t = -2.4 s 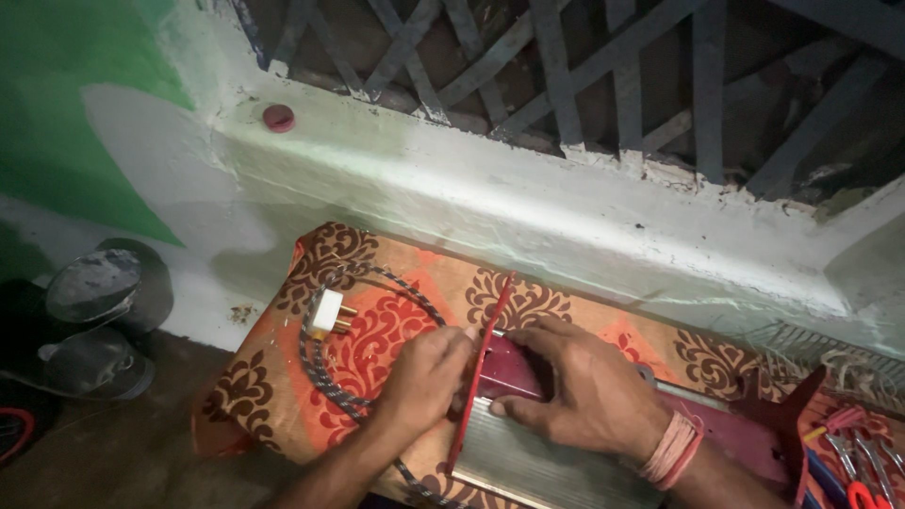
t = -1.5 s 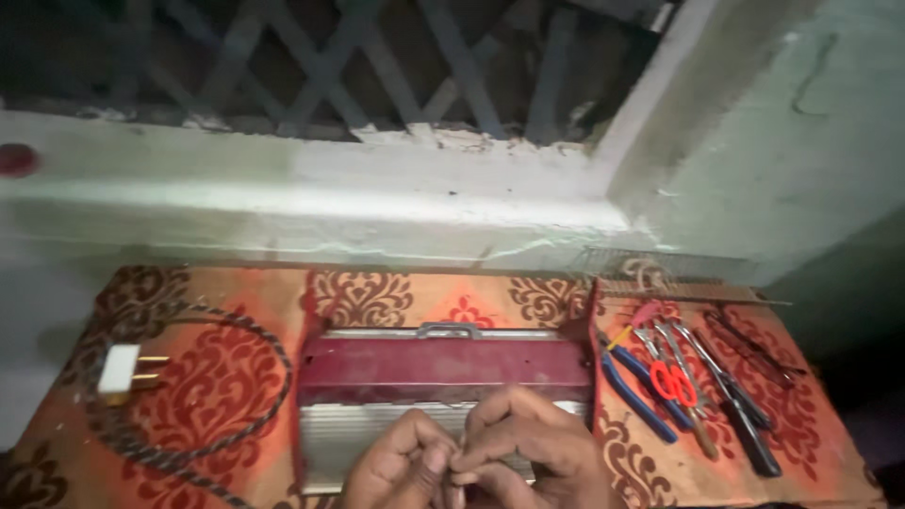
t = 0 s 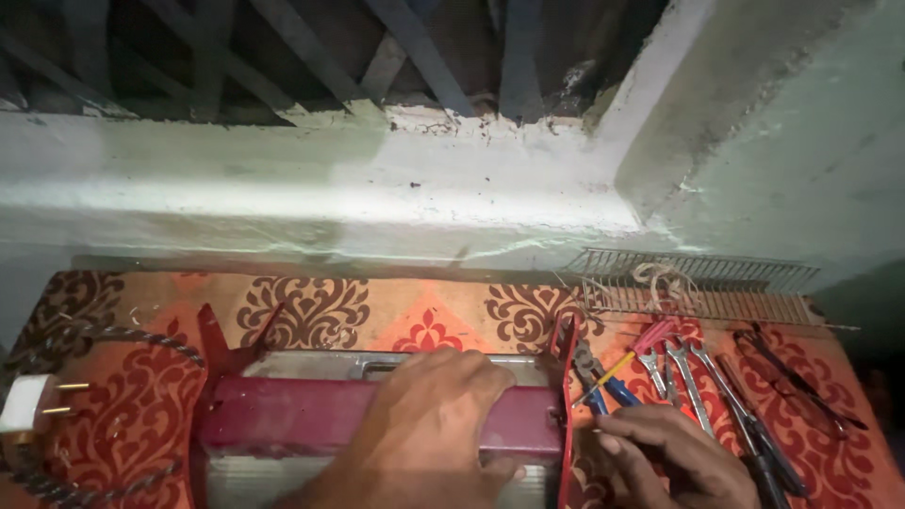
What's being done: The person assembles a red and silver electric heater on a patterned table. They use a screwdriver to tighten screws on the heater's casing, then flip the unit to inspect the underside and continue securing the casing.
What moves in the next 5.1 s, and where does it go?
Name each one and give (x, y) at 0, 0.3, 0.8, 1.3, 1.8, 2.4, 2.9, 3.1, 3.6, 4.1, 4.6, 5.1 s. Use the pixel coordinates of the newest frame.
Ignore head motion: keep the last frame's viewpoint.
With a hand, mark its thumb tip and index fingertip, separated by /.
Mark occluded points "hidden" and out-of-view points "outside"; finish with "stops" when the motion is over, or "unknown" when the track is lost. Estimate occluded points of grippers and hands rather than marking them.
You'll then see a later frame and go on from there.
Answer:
red and silver electric heater: (385, 431) (381, 431) (380, 428) (378, 426) (375, 427) (376, 427) (376, 429) (375, 431) (378, 437) (388, 446) (384, 455) (377, 467)
small metal screw: (595, 430) (573, 421) hidden hidden hidden hidden hidden hidden hidden hidden hidden hidden
left hand: (504, 475)/(498, 383) (507, 477)/(498, 379) (510, 475)/(500, 374) (509, 466)/(497, 367) (505, 467)/(495, 376) (503, 461)/(496, 375) (503, 462)/(495, 385) (503, 462)/(495, 388) (504, 470)/(493, 397) (509, 467)/(490, 395) (500, 477)/(482, 400) (480, 407)/(442, 301)
right hand: (612, 439)/(608, 416) (584, 423)/(585, 408) (583, 426)/(581, 407) (581, 422)/(582, 404) (583, 428)/(577, 409) (579, 427)/(571, 411) (580, 424)/(574, 404) (583, 427)/(574, 410) (575, 422)/(569, 409) (583, 412)/(574, 399) (579, 410)/(567, 396) (578, 414)/(566, 394)

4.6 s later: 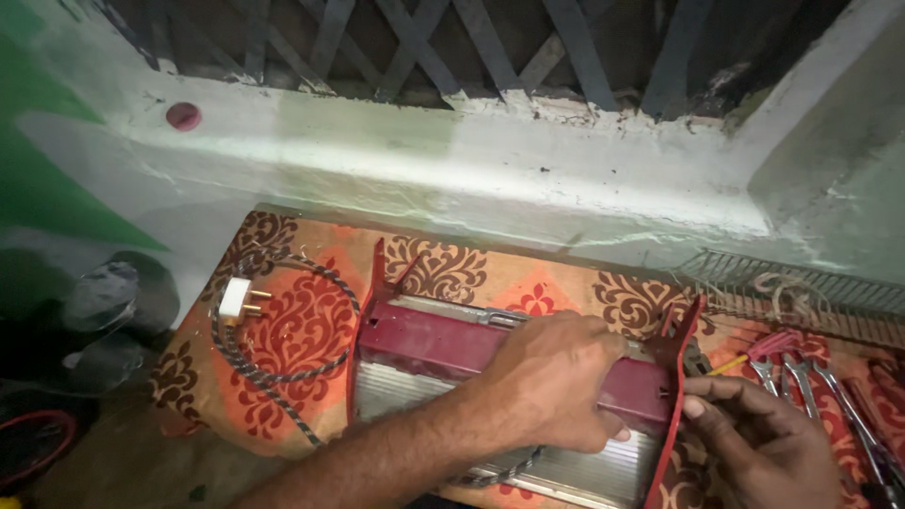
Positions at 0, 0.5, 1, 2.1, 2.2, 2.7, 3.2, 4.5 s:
left hand: (615, 437)/(603, 367) (614, 361)/(585, 266) (616, 397)/(592, 308) (628, 434)/(633, 352) (626, 432)/(626, 349) (617, 432)/(610, 353) stops

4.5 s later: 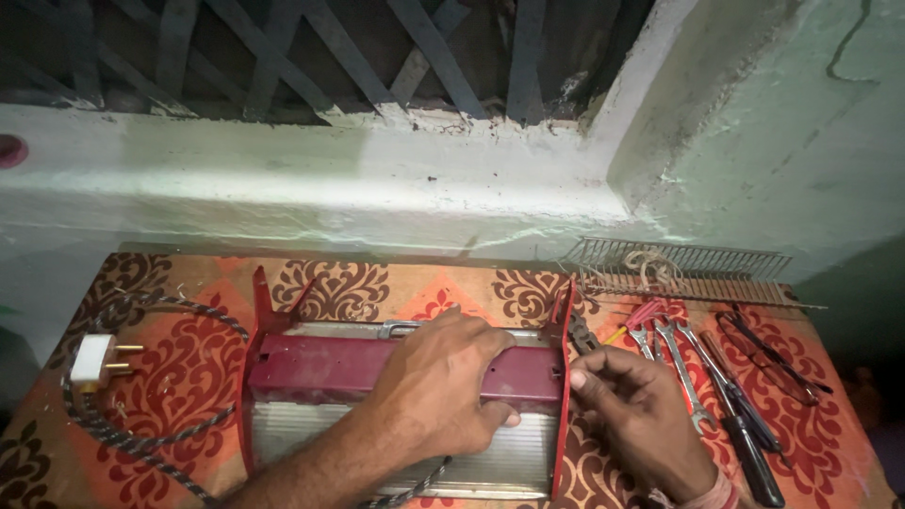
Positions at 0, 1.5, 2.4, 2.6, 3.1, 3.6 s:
red-handled screwdriver with yellow shaft: (628, 325) (628, 325) (628, 325) (623, 335) (682, 371) (667, 401)
right hand: (576, 376)/(565, 379) (574, 374)/(557, 376) (670, 379)/(659, 353) (632, 341)/(621, 317) (694, 380)/(678, 366) (671, 409)/(658, 397)

